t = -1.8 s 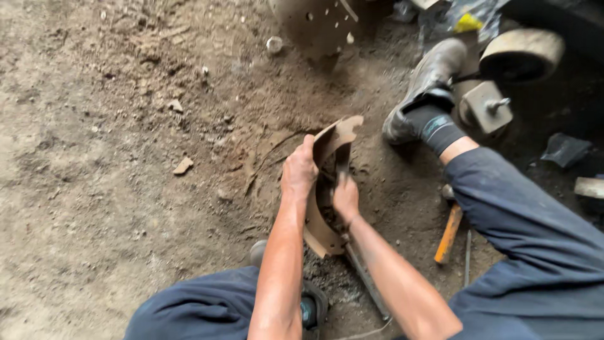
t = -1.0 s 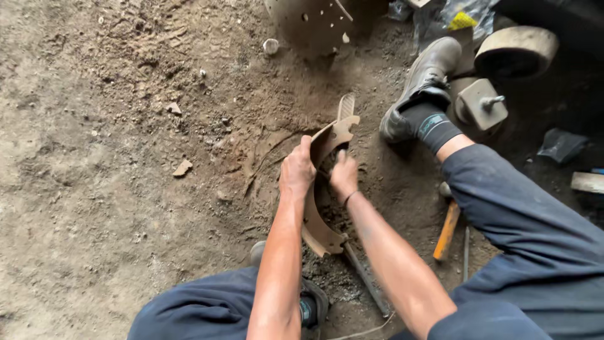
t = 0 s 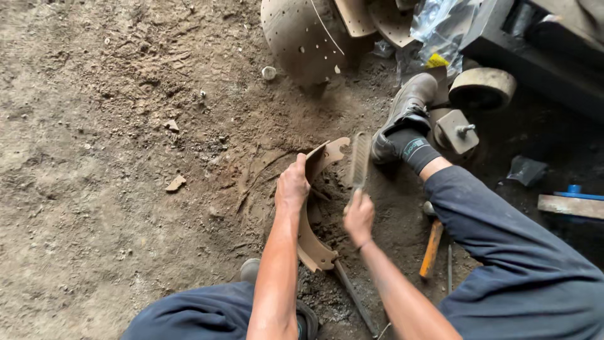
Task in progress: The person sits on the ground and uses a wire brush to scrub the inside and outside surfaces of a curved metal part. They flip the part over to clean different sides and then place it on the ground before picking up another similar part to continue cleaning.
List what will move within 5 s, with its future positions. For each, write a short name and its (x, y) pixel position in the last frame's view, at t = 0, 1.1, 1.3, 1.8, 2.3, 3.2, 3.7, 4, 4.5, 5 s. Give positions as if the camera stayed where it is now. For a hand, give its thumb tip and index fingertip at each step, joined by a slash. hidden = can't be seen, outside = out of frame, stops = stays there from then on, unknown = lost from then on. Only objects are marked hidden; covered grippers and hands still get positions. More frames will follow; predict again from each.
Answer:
curved rusty metal brake shoe: (308, 200) (308, 202) (306, 202) (309, 202) (306, 200) (306, 197) (308, 191) (303, 193) (313, 181) (316, 196)
wire brush: (360, 172) (347, 134) (336, 178) (347, 147) (348, 127) (338, 148) (329, 178) (332, 150) (371, 187) (346, 178)
left hand: (298, 171)/(302, 160) (300, 173)/(303, 157) (299, 170)/(302, 157) (299, 168)/(302, 153) (298, 168)/(302, 153) (298, 163)/(301, 149) (297, 160)/(299, 144) (302, 158)/(292, 134) (323, 221)/(297, 199) (331, 224)/(302, 201)
right hand: (356, 188)/(348, 202) (348, 158)/(343, 176) (341, 182)/(340, 191) (348, 170)/(350, 172) (351, 154)/(352, 159) (340, 167)/(340, 176) (336, 180)/(335, 187) (335, 171)/(334, 179) (373, 197)/(365, 215) (354, 192)/(346, 208)

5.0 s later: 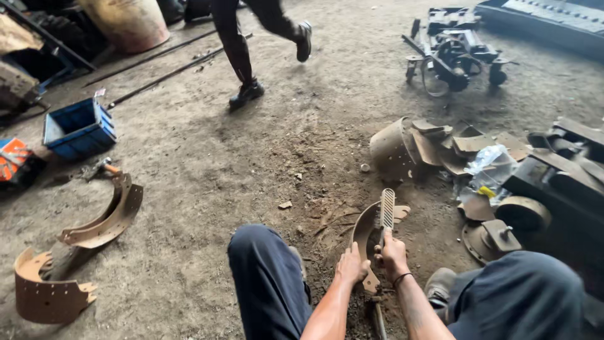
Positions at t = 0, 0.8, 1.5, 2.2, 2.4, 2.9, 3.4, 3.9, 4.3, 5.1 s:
curved rusty metal brake shoe: (364, 236) (359, 232) (383, 246) (364, 236) (355, 234) (364, 232) (368, 235) (368, 233) (373, 242) (367, 241)
wire brush: (387, 216) (422, 154) (475, 176) (484, 166) (477, 174) (462, 173) (437, 178) (430, 174) (429, 180) (396, 191)
left hand: (369, 262)/(353, 239) (357, 238)/(347, 231) (393, 249)/(394, 250) (355, 223)/(349, 222) (346, 225)/(339, 225) (359, 230)/(350, 222) (365, 246)/(350, 228) (362, 249)/(352, 231) (365, 255)/(355, 238) (363, 259)/(353, 251)
right hand: (390, 228)/(383, 242) (436, 172)/(443, 182) (497, 187)/(503, 197) (507, 183)/(510, 187) (505, 185)/(506, 187) (483, 181)/(490, 186) (454, 182)/(467, 190) (448, 178)/(458, 184) (446, 183)/(458, 192) (414, 203)/(420, 210)

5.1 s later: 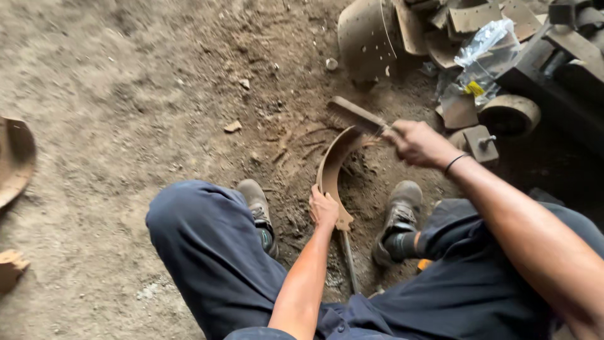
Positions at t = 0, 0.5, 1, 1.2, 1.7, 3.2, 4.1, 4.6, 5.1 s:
curved rusty metal brake shoe: (331, 174) (327, 171) (327, 167) (328, 172) (331, 172) (332, 151) (205, 97) (212, 78) (212, 78)
wire brush: (364, 119) (316, 169) (311, 168) (419, 143) (430, 154) (340, 111) outside (392, 83) (404, 62)
left hand: (327, 193)/(316, 185) (322, 195)/(314, 190) (319, 195)/(309, 185) (319, 197)/(310, 189) (322, 199)/(313, 190) (342, 185)/(316, 172) (181, 108)/(169, 104) (216, 122)/(204, 116) (227, 115)/(215, 107)
right hand: (385, 135)/(392, 142) (349, 183)/(343, 175) (352, 177)/(340, 167) (423, 158)/(418, 146) (423, 163)/(421, 160) (320, 130)/(322, 139) (358, 33)/(362, 24) (415, 100)/(419, 89) (430, 85)/(438, 77)

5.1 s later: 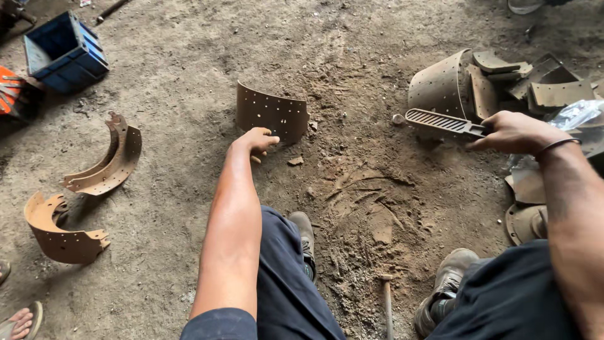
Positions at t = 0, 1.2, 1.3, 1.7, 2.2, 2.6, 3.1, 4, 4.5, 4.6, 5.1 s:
wire brush: (447, 124) (479, 128) (480, 128) (479, 132) (482, 132) (481, 133) (477, 134) stops
left hand: (278, 141)/(271, 133) (290, 128)/(283, 119) (290, 129)/(282, 120) (291, 131)/(284, 122) stops
right hand: (471, 149)/(480, 143) (492, 152)/(507, 155) (492, 153)/(506, 156) (493, 155)/(510, 158) (496, 156)/(511, 158) (495, 157)/(511, 159) (491, 158)/(508, 160) stops

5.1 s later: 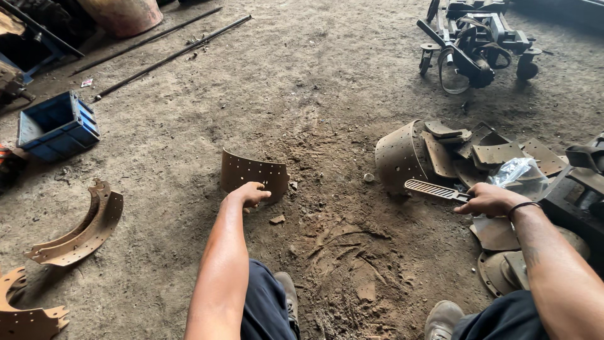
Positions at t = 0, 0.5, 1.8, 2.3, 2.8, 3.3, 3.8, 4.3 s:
left hand: (270, 195)/(266, 189) (270, 194)/(266, 189) (271, 195)/(265, 187) (257, 189)/(253, 183) (256, 188)/(251, 181) (259, 190)/(253, 182) (262, 191)/(256, 183) (265, 189)/(258, 181)

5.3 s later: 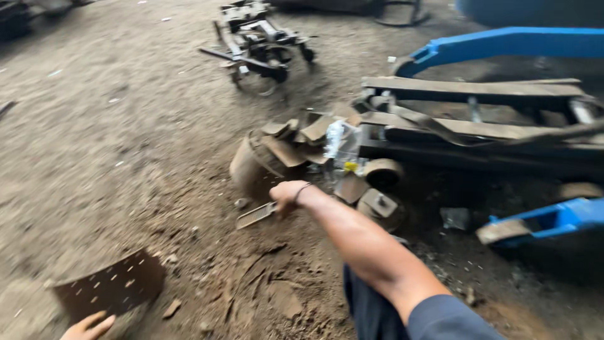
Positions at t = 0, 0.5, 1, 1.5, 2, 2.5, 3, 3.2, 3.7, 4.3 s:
wire brush: (259, 214) (272, 205) (279, 202) (280, 199) (283, 200) stops
left hand: (121, 309)/(115, 308) (126, 318)/(118, 312) (138, 312)/(130, 306) stops
right hand: (282, 221)/(286, 208) (295, 211)/(297, 198) (302, 209)/(305, 195) (303, 207)/(307, 193) (305, 206)/(309, 193) (306, 207)/(310, 191) (307, 205)/(312, 191) stops

